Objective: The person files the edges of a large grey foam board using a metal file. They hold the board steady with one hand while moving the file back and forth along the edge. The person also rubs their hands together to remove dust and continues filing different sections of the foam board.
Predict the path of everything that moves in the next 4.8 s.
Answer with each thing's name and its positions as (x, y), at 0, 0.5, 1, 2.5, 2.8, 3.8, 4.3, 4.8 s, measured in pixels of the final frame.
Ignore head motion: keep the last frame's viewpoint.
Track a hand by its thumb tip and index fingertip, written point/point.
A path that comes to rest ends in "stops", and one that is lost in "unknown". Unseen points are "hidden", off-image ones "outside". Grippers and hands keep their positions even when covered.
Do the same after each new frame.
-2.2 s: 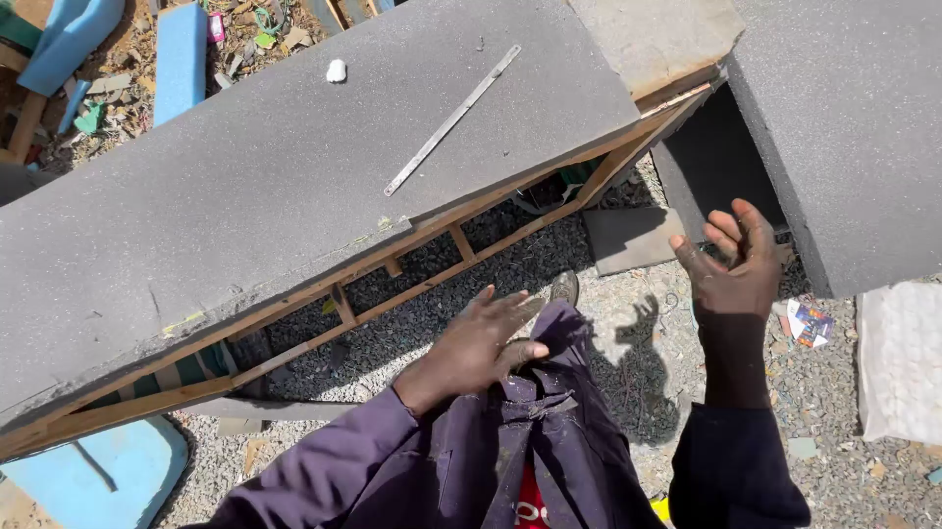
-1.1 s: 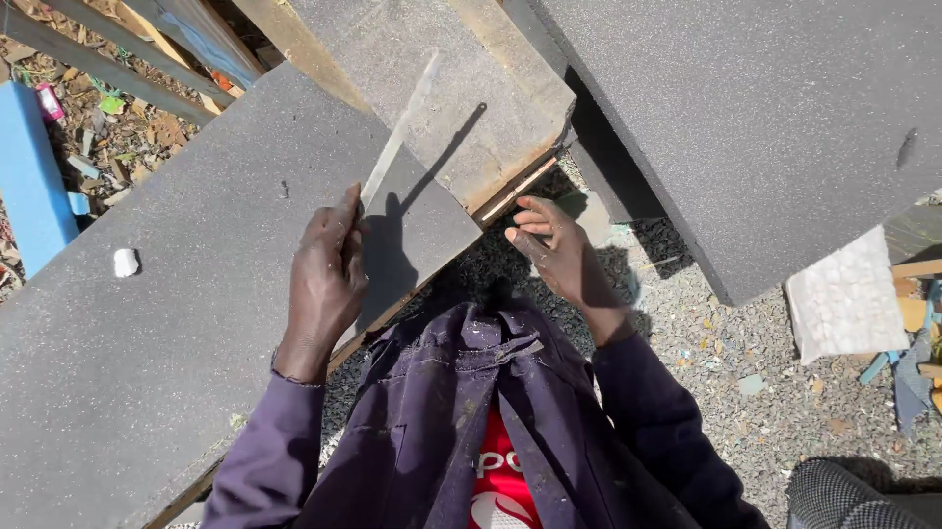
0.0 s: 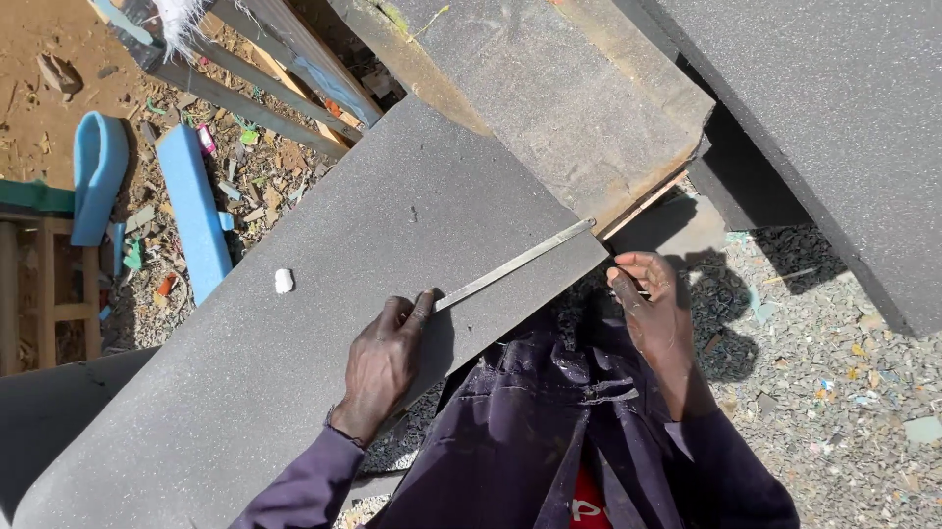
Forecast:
thin flat metal file blade: (508, 267) (578, 246) (642, 220) (548, 296) (420, 377) (383, 405) (435, 379) (422, 393)
left hand: (418, 327)/(430, 294) (503, 300)/(512, 293) (566, 264)/(564, 264) (468, 326)/(463, 323) (349, 414)/(356, 402) (328, 424)/(333, 418) (379, 393)/(380, 393) (379, 401)/(381, 396)
right hand: (617, 267)/(623, 259) (606, 278)/(611, 265) (604, 250)/(607, 252) (637, 247)/(637, 244) (648, 258)/(649, 259) (552, 310)/(556, 316) (477, 344)/(472, 360) (443, 372)/(452, 374)

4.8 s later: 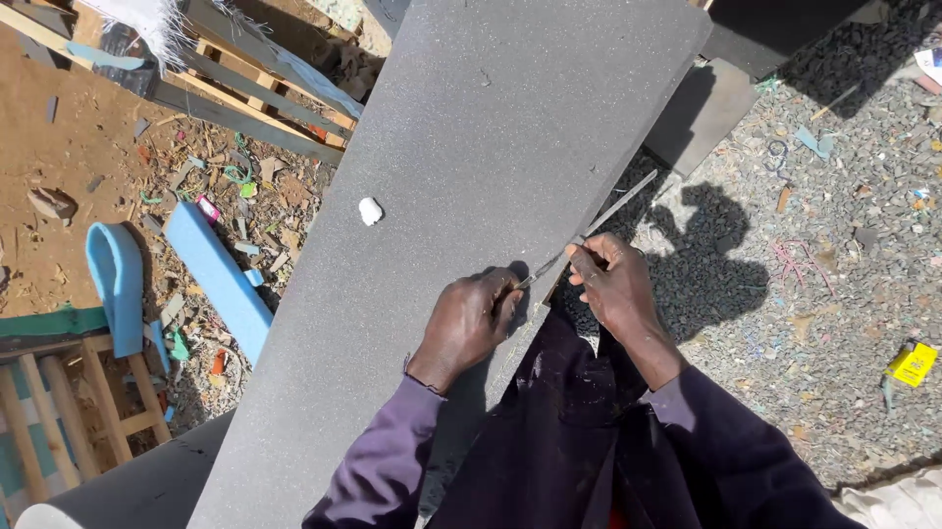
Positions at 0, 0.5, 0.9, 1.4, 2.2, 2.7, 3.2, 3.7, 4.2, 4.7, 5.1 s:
thin flat metal file blade: (583, 235) (517, 305) (561, 269) (567, 263) (529, 304) (528, 303) (556, 277) (526, 323) (568, 275) (558, 294) (524, 333)
left hand: (523, 291)/(519, 293) (440, 375)/(446, 374) (497, 323)/(493, 327) (507, 319)/(501, 326) (468, 343)/(464, 362) (461, 360)/(462, 369) (499, 335)/(495, 343) (460, 386)/(458, 399) (482, 359)/(486, 362) (489, 359)/(487, 368) (446, 394)/(444, 401)
right hand: (573, 247)/(577, 255) (594, 231)/(594, 234) (568, 274)/(575, 275) (554, 285)/(559, 284) (543, 287)/(547, 290) (592, 282)/(599, 281) (550, 303)/(550, 295) (550, 303)/(552, 303) (583, 305)/(585, 301) (539, 325)/(542, 321) (544, 327)/(547, 325)

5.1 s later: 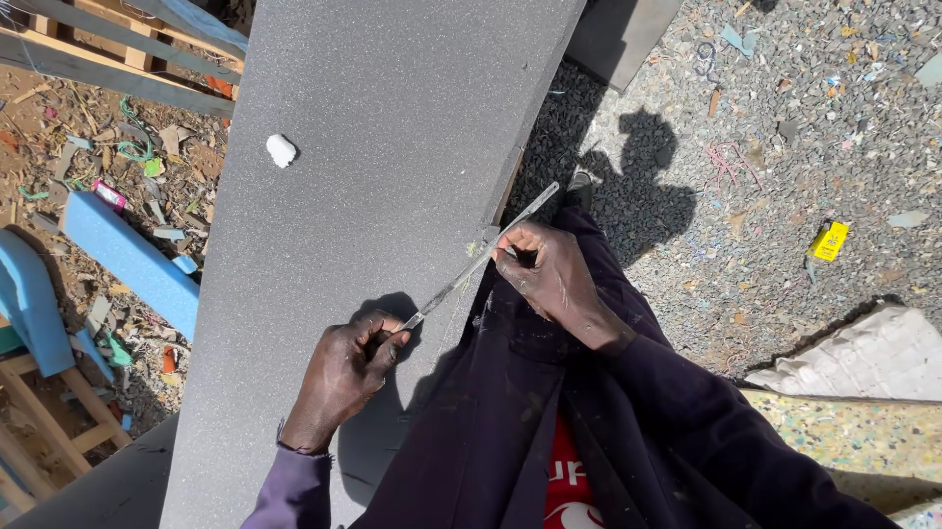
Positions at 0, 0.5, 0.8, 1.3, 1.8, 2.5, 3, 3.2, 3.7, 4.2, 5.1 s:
thin flat metal file blade: (477, 262) (446, 308) (460, 249) (478, 225) (478, 224) (406, 178) (373, 169) stops
left hand: (406, 337)/(405, 344) (380, 383)/(387, 388) (401, 337)/(406, 341) (424, 310)/(425, 313) (424, 309)/(426, 314) (363, 267)/(367, 275) (397, 286)/(410, 272) (462, 294)/(470, 252) (440, 280)/(463, 240) (459, 230)/(522, 184) (447, 187)/(512, 91)
right hand: (496, 252)/(499, 250) (500, 245)/(507, 247) (535, 228)/(530, 239) (484, 250)/(484, 235) (531, 218)/(526, 224) (601, 189)/(590, 210) (541, 297)/(518, 274) (520, 306)/(498, 256) (494, 284)/(488, 258) (499, 219)/(505, 188) (539, 212)/(565, 146)

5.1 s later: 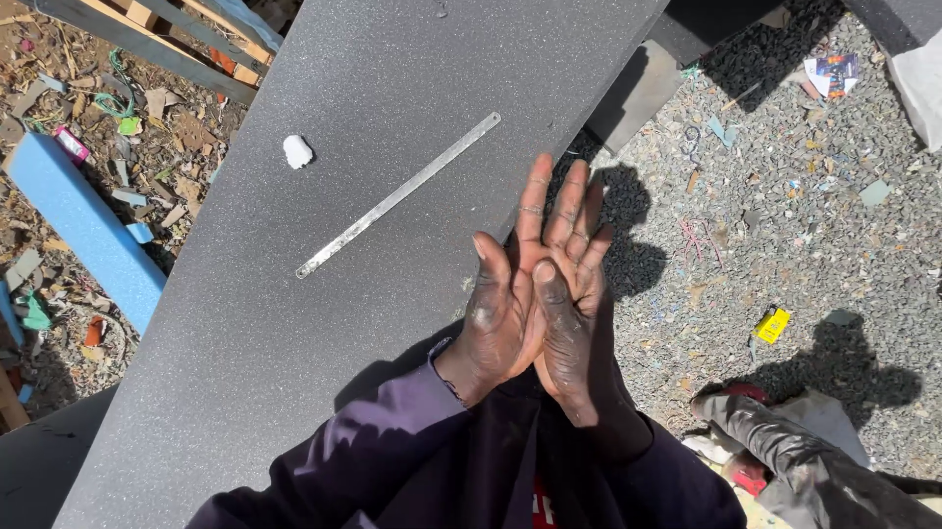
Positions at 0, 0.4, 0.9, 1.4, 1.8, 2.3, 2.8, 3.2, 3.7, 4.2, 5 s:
left hand: (481, 240)/(547, 158) (453, 204)/(550, 148) (471, 226)/(554, 158) (514, 277)/(588, 198) (469, 231)/(554, 179) (466, 232)/(555, 181) (465, 251)/(534, 189) (486, 266)/(547, 193) (470, 250)/(511, 175) (446, 228)/(518, 178) (585, 367)/(589, 244)
right hand: (547, 269)/(577, 211) (568, 261)/(567, 230) (577, 255)/(569, 216) (584, 256)/(582, 260) (557, 262)/(583, 228) (556, 290)/(580, 212) (533, 289)/(555, 234) (599, 255)/(580, 244) (586, 272)/(592, 271) (579, 267)/(589, 262) (587, 282)/(581, 285)

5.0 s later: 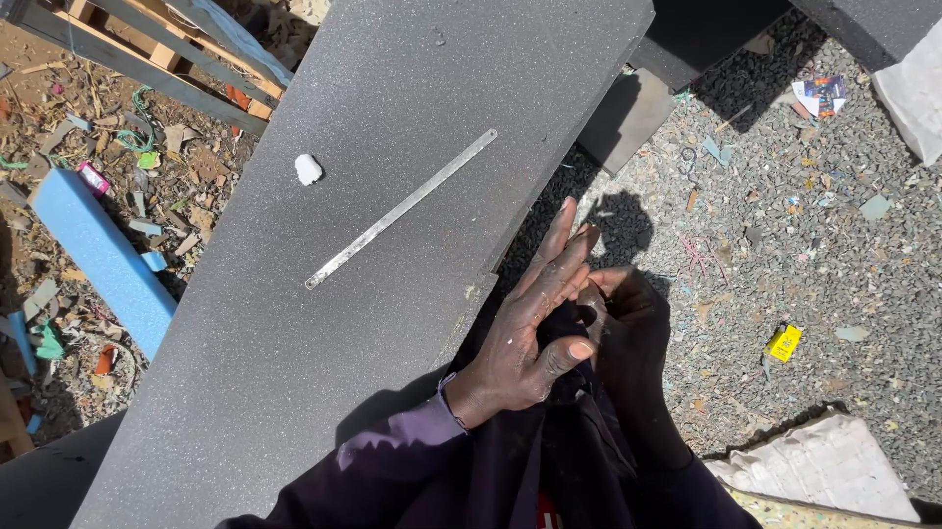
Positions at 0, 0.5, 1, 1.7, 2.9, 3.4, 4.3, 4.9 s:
thin flat metal file blade: (400, 209) (400, 209) (400, 209) (400, 209) (557, 244) (568, 218) outside outside
left hand: (585, 348)/(585, 236) (436, 245)/(522, 212) (448, 248)/(525, 212) (495, 276)/(549, 224) (476, 311)/(484, 294) (470, 280)/(481, 271) (682, 44)/(672, 41) outside
right hand: (588, 284)/(582, 287) (602, 281)/(588, 285) (570, 285)/(573, 275) (580, 287)/(581, 285) (552, 252)/(531, 253) (574, 214)/(566, 224) outside outside

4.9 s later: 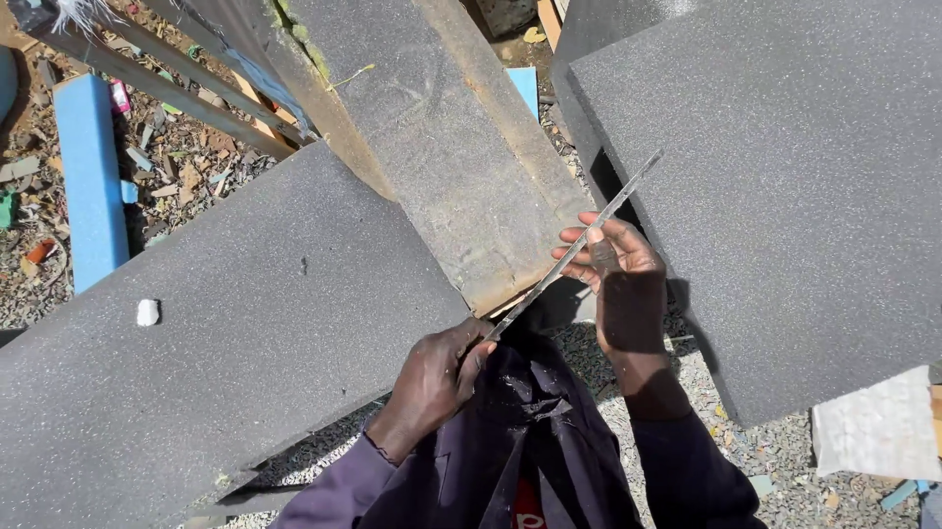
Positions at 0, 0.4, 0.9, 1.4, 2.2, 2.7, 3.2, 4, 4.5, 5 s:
thin flat metal file blade: (574, 248) (555, 194) (491, 47) (503, 57) (513, 54) (560, 143) (532, 73) (537, 90) (548, 97) (567, 131)
left hand: (490, 343)/(499, 339) (475, 274)/(483, 274) (488, 136)/(488, 150) (516, 150)/(509, 151) (512, 139)/(511, 138) (574, 256)/(570, 267) (526, 166)/(521, 172) (539, 180)/(536, 185) (550, 197)/(550, 203) (566, 228)/(563, 232)
right hand: (591, 233)/(583, 217) (654, 119)/(650, 125) (503, 68)/(506, 69) (497, 65)/(506, 70) (505, 92)/(514, 95) (511, 81)/(513, 83) (523, 113)/(528, 119) (526, 122)/(531, 122) (530, 119)/(532, 119) (552, 139)/(554, 141)

